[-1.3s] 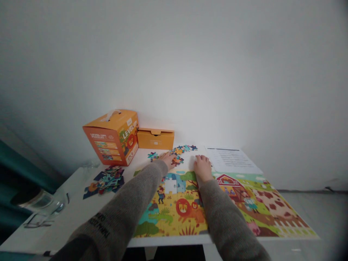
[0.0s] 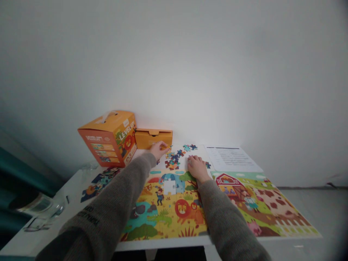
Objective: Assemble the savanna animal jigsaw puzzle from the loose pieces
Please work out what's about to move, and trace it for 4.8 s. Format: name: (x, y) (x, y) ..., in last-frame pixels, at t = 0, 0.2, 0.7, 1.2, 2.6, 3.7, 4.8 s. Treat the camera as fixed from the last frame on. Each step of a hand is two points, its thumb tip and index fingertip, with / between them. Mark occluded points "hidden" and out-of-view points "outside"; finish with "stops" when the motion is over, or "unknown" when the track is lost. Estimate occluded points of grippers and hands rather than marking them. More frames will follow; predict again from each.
orange-yellow puzzle piece: (164, 148) (161, 151) hidden hidden hidden (150, 156) (150, 156)
light blue elephant puzzle piece: hidden hidden (168, 154) (168, 154) (166, 157) (166, 183) (167, 184)
left hand: (168, 149)/(166, 147) (164, 152)/(164, 149) (160, 156)/(164, 154) (168, 159)/(168, 157) (168, 155)/(161, 157) (161, 183)/(160, 184) (162, 189)/(160, 187)
right hand: (190, 164)/(189, 159) (189, 164)/(188, 159) (188, 162)/(184, 158) (181, 164)/(179, 160) (177, 165)/(172, 165) (170, 180)/(167, 180) (170, 193)/(170, 187)

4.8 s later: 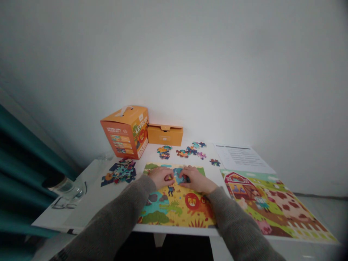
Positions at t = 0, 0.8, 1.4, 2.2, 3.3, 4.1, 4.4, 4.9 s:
left hand: (173, 181)/(172, 180) (177, 185)/(179, 172) (166, 183)/(167, 169) (158, 193)/(160, 178) (165, 225)/(173, 198) (157, 189)/(159, 176) (156, 190)/(158, 176) (158, 192)/(159, 176)
right hand: (181, 185)/(181, 180) (181, 196)/(178, 178) (184, 191)/(182, 177) (188, 194)/(187, 178) (187, 198)/(187, 180) (188, 194)/(187, 179) (187, 195)/(187, 178) unknown

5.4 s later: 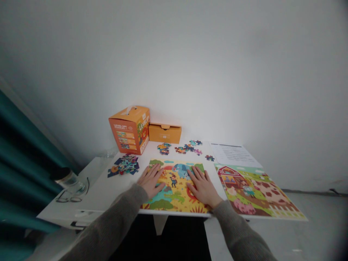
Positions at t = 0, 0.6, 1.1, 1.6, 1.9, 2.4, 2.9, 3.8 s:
left hand: (163, 183)/(163, 170) (156, 174)/(160, 168) (162, 169)/(164, 169) stops

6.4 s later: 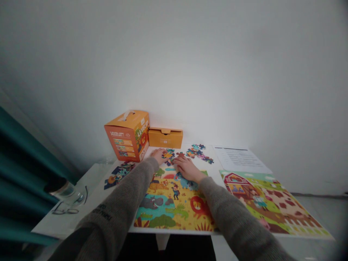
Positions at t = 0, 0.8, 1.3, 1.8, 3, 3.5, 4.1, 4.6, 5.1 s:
orange-yellow puzzle piece: (167, 154) (168, 152) (163, 155) hidden hidden (156, 155) hidden hidden hidden
teal patterned puzzle piece: hidden hidden hidden (170, 155) (167, 154) (177, 155) (193, 152) hidden hidden
left hand: (167, 159)/(167, 153) (166, 155)/(167, 149) (164, 157)/(165, 152) (170, 161)/(170, 152) (166, 158)/(168, 151) (174, 158)/(177, 154) (165, 158)/(163, 151) (165, 157)/(167, 153) (167, 151)/(171, 144)
right hand: (178, 166)/(173, 163) (179, 162)/(175, 158) (184, 164)/(177, 159) (192, 162)/(186, 161) (191, 163)/(184, 158) (182, 154)/(180, 153) (193, 153)/(192, 150) (184, 155)/(182, 154) (183, 153)/(183, 154)

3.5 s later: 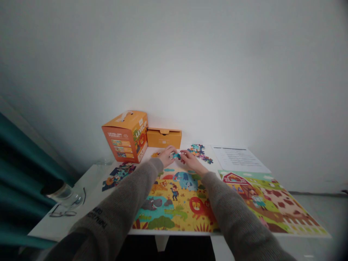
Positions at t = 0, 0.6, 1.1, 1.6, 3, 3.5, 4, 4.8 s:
teal patterned puzzle piece: (176, 156) (192, 153) hidden hidden hidden hidden hidden hidden
purple patterned puzzle piece: hidden hidden hidden hidden hidden (160, 156) (162, 156) (168, 149)
left hand: (173, 159)/(177, 154) (165, 159)/(162, 151) (165, 157)/(167, 153) (166, 151)/(170, 144) (162, 159)/(160, 152) (162, 161)/(160, 155) (162, 161)/(164, 151) (168, 150)/(165, 150)
right hand: (182, 154)/(180, 154) (192, 153)/(191, 151) (184, 156)/(181, 154) (183, 154)/(182, 155) (173, 165)/(166, 158) (179, 163)/(174, 161) (174, 160)/(174, 153) (170, 152)/(172, 158)

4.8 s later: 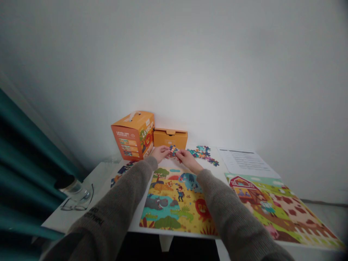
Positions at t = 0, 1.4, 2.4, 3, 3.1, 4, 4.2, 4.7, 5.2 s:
orange-yellow puzzle piece: hidden hidden (163, 155) (164, 156) (164, 155) (170, 172) (169, 172) (166, 173) (163, 174)
turquoise patterned puzzle piece: (177, 156) (177, 158) (189, 154) (190, 154) (190, 154) (178, 169) (174, 172) (174, 172) (193, 166)
left hand: (173, 151)/(170, 151) (176, 156)/(173, 158) (160, 151)/(159, 144) (164, 159)/(164, 153) (167, 157)/(164, 155) (175, 168)/(172, 166) (173, 167)/(172, 165) (173, 169)/(172, 168) (168, 165)/(169, 165)
right hand: (175, 152)/(177, 158) (180, 155)/(178, 156) (192, 151)/(192, 152) (193, 155)/(192, 148) (192, 157)/(189, 153) (180, 166)/(178, 163) (176, 173)/(175, 165) (175, 172)/(175, 167) (195, 166)/(194, 163)

